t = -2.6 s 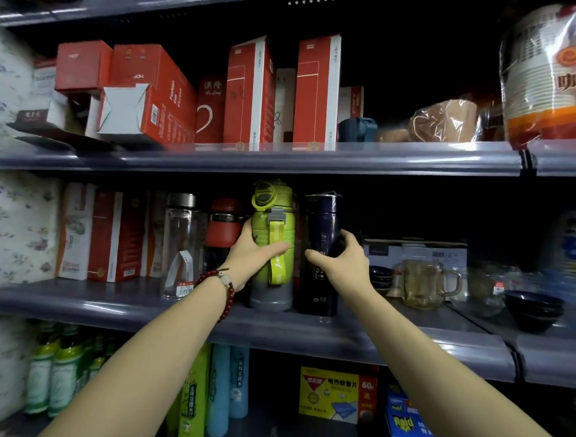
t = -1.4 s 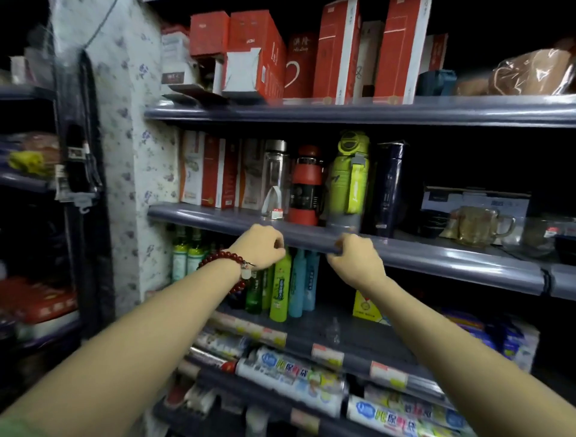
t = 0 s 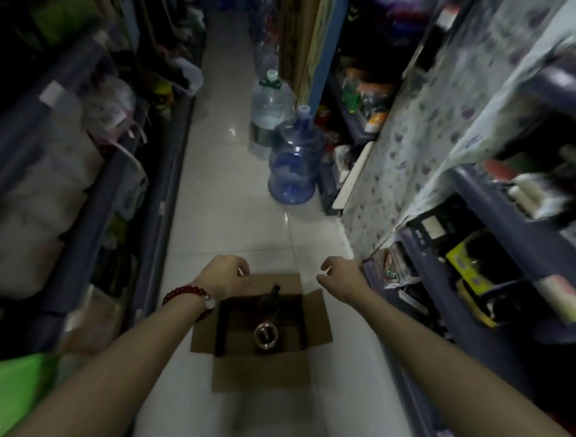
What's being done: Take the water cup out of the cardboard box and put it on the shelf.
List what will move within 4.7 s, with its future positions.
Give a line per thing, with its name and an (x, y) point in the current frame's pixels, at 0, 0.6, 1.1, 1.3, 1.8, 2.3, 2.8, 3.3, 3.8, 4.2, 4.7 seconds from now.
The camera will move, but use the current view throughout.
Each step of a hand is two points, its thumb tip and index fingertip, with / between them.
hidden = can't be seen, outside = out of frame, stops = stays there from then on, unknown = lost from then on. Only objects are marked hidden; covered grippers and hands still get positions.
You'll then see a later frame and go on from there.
clear leaf-print bottle with black and orange lid: (269, 308) (269, 308) (267, 308) (263, 307) (264, 306) (268, 296) (273, 238) (336, 21) hidden hidden hidden
gold thermos: (265, 337) (265, 337) (263, 338) (264, 336) (270, 335) (288, 320) (312, 251) outside hidden hidden hidden
left hand: (250, 276)/(249, 273) (266, 299)/(267, 289) (271, 308)/(274, 293) (266, 306)/(269, 291) (268, 306)/(270, 292) (276, 289)/(275, 279) (292, 211)/(287, 195) outside unknown
right hand: (317, 274)/(323, 265) (284, 314)/(287, 305) (269, 328)/(274, 320) (254, 334)/(268, 319) (256, 339)/(274, 317) (275, 319)/(293, 301) (298, 242)/(327, 219) outside unknown

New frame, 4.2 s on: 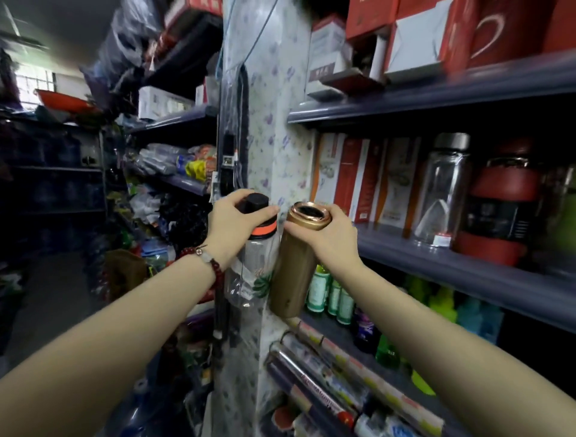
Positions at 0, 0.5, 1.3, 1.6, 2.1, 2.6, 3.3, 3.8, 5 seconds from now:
clear leaf-print bottle with black and orange lid: (252, 254) (287, 176) (330, 172) (335, 179) (327, 176) stops
gold thermos: (298, 260) (323, 187) (368, 177) (364, 180) (361, 183) (361, 183) (356, 182) (348, 180) (351, 178)
left hand: (278, 208)/(269, 201) (321, 144)/(311, 130) (364, 134)/(362, 128) (355, 129)/(355, 127) (345, 158)/(328, 131) (335, 185)/(321, 155) (338, 202)/(327, 175) (327, 210)/(324, 177) (400, 214)/(394, 209)
right hand: (283, 223)/(308, 209) (327, 161)/(358, 148) (369, 142)/(408, 132) (366, 137)/(396, 132) (351, 172)/(380, 167) (344, 191)/(381, 186) (337, 196)/(376, 191) (330, 202)/(366, 195) (426, 221)/(432, 228)

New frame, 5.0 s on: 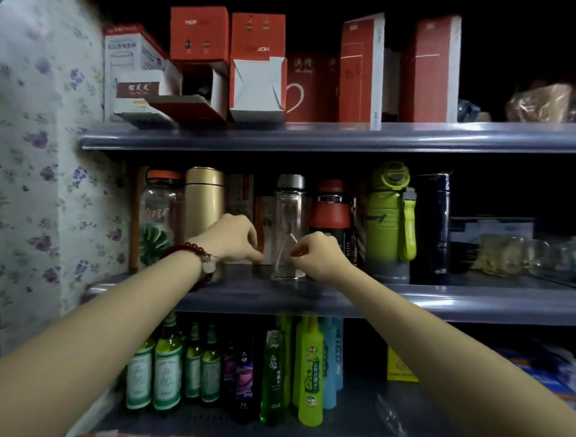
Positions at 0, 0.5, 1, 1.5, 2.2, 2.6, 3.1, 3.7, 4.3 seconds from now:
clear bottle with silver lid: (290, 227) (289, 227) (283, 227) (282, 228) (252, 227) stops
red bottle with black label: (331, 225) (330, 231) (328, 231) (326, 231) (293, 229) stops
left hand: (266, 255)/(256, 250) (308, 248)/(271, 232) (305, 249)/(268, 226) (298, 259)/(268, 222) (272, 265)/(232, 208) (267, 267)/(231, 210) (264, 267)/(237, 241) (247, 258)/(235, 267) (363, 271)/(358, 282)
right hand: (290, 257)/(294, 262) (329, 249)/(350, 238) (310, 252)/(341, 243) (301, 251)/(325, 241) (274, 257)/(300, 236) (273, 257)/(295, 236) (271, 258)/(293, 250) (301, 276)/(314, 265) (413, 283)/(408, 277)

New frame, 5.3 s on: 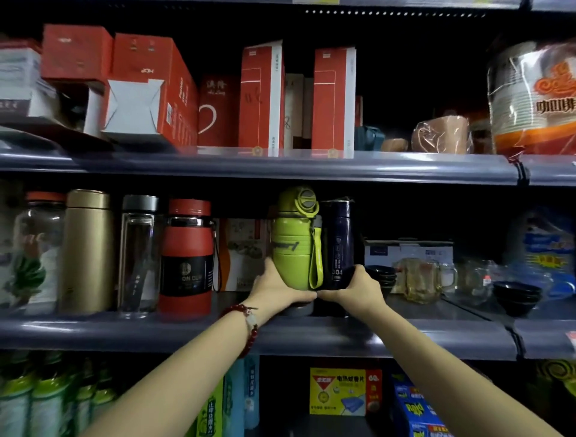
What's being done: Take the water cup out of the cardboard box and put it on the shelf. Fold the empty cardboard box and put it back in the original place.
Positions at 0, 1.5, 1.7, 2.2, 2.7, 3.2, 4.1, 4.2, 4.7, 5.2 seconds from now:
lime green sports bottle: (295, 250) (252, 248) (248, 249) (248, 249) (248, 252) (248, 252) hidden hidden hidden hidden
dark navy thermos: (337, 255) (297, 255) (293, 256) (294, 256) (296, 255) (296, 255) hidden hidden hidden hidden
left hand: (317, 294)/(280, 261) (269, 296)/(236, 267) (264, 296)/(231, 269) (260, 299)/(225, 275) (239, 316)/(220, 296) (187, 344)/(177, 326) unknown
right hand: (317, 291)/(345, 274) (275, 294)/(300, 278) (273, 295)/(302, 279) (273, 297)/(301, 279) (286, 302)/(308, 303) (274, 336)/(279, 329) outside outside unknown

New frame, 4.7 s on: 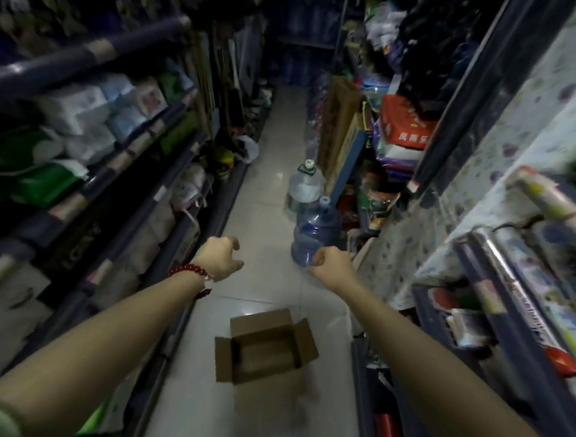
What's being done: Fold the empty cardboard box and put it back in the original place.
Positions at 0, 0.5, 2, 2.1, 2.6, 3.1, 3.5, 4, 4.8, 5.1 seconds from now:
brown cardboard box: (265, 355) (265, 355) (271, 358) (271, 359) (265, 368) (263, 366) (262, 367) (260, 374) stops
left hand: (244, 261)/(235, 248) (231, 331)/(227, 320) (254, 353)/(249, 338) (252, 355)/(249, 339) (250, 358)/(248, 342) (250, 360)/(249, 343) (250, 361)/(249, 344) (237, 364)/(235, 351) (233, 388)/(233, 372) (232, 373)/(233, 364)
right hand: (305, 267)/(312, 264) (278, 336)/(280, 335) (309, 336)/(316, 326) (314, 334)/(319, 325) (285, 343)/(294, 329) (274, 348)/(295, 323) (278, 349)/(295, 326) (280, 360)/(286, 350) (275, 370)/(286, 354) (271, 369)/(281, 366)

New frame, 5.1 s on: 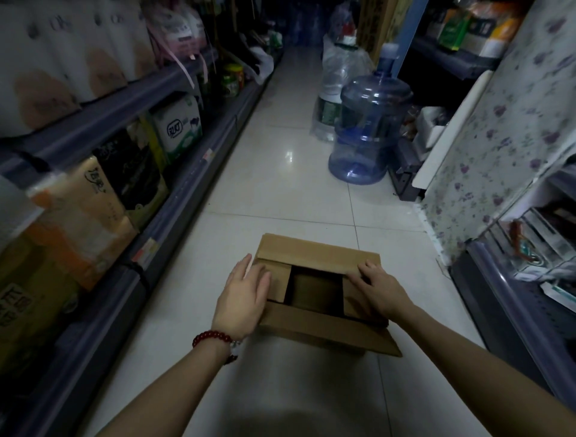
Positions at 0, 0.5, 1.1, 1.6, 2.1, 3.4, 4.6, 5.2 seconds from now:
brown cardboard box: (317, 296) (319, 287) (315, 290) (313, 282) outside outside outside (289, 51)
left hand: (266, 273)/(264, 264) (277, 228)/(273, 231) (297, 270)/(289, 253) (282, 265)/(277, 244) outside outside outside (272, 47)/(267, 45)
right hand: (345, 266)/(356, 276) (362, 256)/(361, 276) (343, 286)/(356, 260) (349, 275)/(358, 253) outside outside outside (304, 44)/(313, 50)

